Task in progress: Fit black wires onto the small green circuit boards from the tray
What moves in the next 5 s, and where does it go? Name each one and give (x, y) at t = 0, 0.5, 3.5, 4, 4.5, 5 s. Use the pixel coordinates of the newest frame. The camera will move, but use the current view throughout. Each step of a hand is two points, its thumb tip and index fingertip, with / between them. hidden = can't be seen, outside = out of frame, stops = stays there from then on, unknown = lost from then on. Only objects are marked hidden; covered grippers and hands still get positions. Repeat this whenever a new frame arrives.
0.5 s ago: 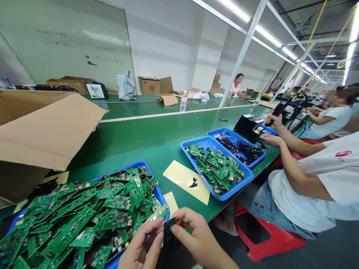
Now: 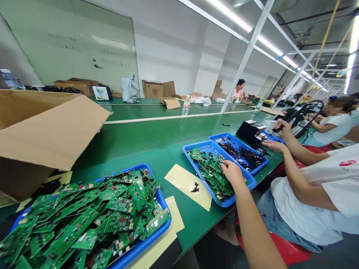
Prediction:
right hand: (220, 160)/(221, 159) outside unknown

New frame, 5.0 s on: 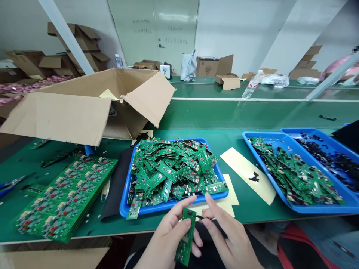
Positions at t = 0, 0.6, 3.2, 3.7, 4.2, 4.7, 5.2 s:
small green circuit board: (186, 237) (191, 229) (190, 212) (180, 201) (167, 210) (179, 233) (188, 231)
thin black wire strip: (201, 218) (203, 221) hidden (202, 224) (203, 222) (187, 211) (199, 216)
left hand: (194, 216)/(195, 199) (197, 218)/(204, 210) (180, 223)/(193, 194) (175, 210)/(180, 187) (160, 211)/(168, 201) (168, 219)/(182, 220) (175, 231)/(189, 215)
right hand: (210, 222)/(202, 203) (207, 221)/(201, 223) (203, 237)/(201, 203) (212, 234)/(201, 232) unknown

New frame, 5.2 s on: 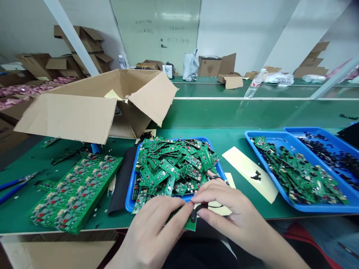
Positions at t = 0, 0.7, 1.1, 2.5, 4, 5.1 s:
small green circuit board: (191, 222) (191, 202) hidden (178, 216) (187, 211) (180, 203)
thin black wire strip: (201, 208) (226, 217) (222, 211) (189, 220) (206, 205) (203, 198)
left hand: (178, 222)/(191, 208) (178, 207)/(187, 196) (174, 209)/(184, 198) (169, 216)/(178, 209) (180, 209)/(182, 192) (177, 198)/(186, 185)
right hand: (200, 211)/(190, 207) (202, 213)/(199, 221) (206, 205)/(203, 214) (190, 216)/(185, 222) (193, 200)/(187, 203) (194, 192)/(189, 198)

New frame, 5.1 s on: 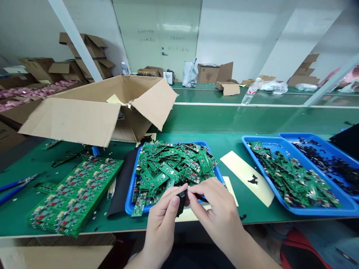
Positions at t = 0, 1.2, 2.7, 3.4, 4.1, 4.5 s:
small green circuit board: (181, 203) hidden (184, 205) (184, 203) (189, 209) (188, 204)
thin black wire strip: (202, 199) (195, 214) (189, 204) (201, 207) (209, 205) (204, 214)
left hand: (177, 198)/(186, 187) (178, 214)/(192, 206) (181, 212)/(182, 197) (180, 205)/(188, 191) (181, 202)/(180, 194) (179, 192)/(182, 189)
right hand: (194, 192)/(189, 199) (254, 191)/(237, 185) (188, 206)/(186, 208) (192, 198)/(184, 205) (203, 210)/(199, 198) (198, 216)/(198, 209)

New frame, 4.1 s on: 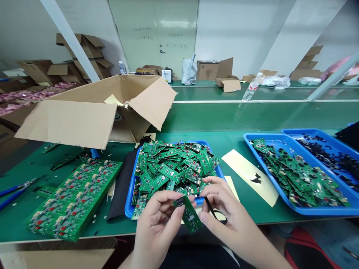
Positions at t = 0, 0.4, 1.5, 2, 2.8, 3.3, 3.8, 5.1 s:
small green circuit board: (189, 214) (189, 208) (202, 196) hidden hidden hidden hidden hidden
small green circuit board: hidden hidden hidden hidden (162, 170) (175, 223) (179, 228) (189, 227)
thin black wire strip: (211, 209) (206, 219) (218, 198) (293, 170) (238, 188) (191, 204) (193, 216) (198, 199)
left hand: (180, 207)/(180, 199) (179, 195)/(182, 192) (189, 184)/(191, 176) unknown
right hand: (204, 215)/(200, 202) (200, 221)/(199, 214) (213, 199)/(216, 194) (284, 164)/(289, 162) (237, 179)/(233, 177) (197, 213)/(188, 202) (199, 219)/(194, 205) (201, 212)/(193, 216)

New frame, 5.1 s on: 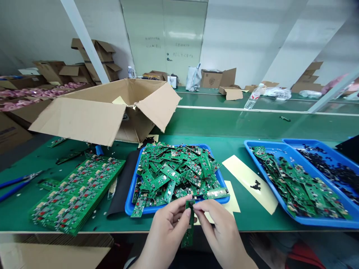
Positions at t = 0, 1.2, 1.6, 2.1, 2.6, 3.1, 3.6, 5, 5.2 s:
small green circuit board: (188, 225) (187, 224) (190, 224) (190, 226) (195, 220) (195, 225) (183, 218) (187, 226) (185, 233)
thin black wire strip: (198, 198) (195, 198) (201, 198) (196, 206) (209, 201) (225, 216) (197, 226) (193, 211) (193, 213)
left hand: (194, 211)/(194, 197) (189, 209)/(192, 200) (195, 208)/(196, 203) (201, 208)/(203, 219) (196, 223)/(205, 223) (184, 225)/(194, 216) (178, 219)/(184, 212) (183, 235)/(192, 209) (180, 227)/(191, 209)
right hand: (200, 210)/(192, 214) (202, 206)/(197, 206) (207, 204)/(202, 210) (207, 203)/(199, 210) (251, 201)/(253, 187) (209, 219)/(201, 219) (196, 234)/(188, 221) (198, 214)/(192, 214) (202, 211)/(193, 215)

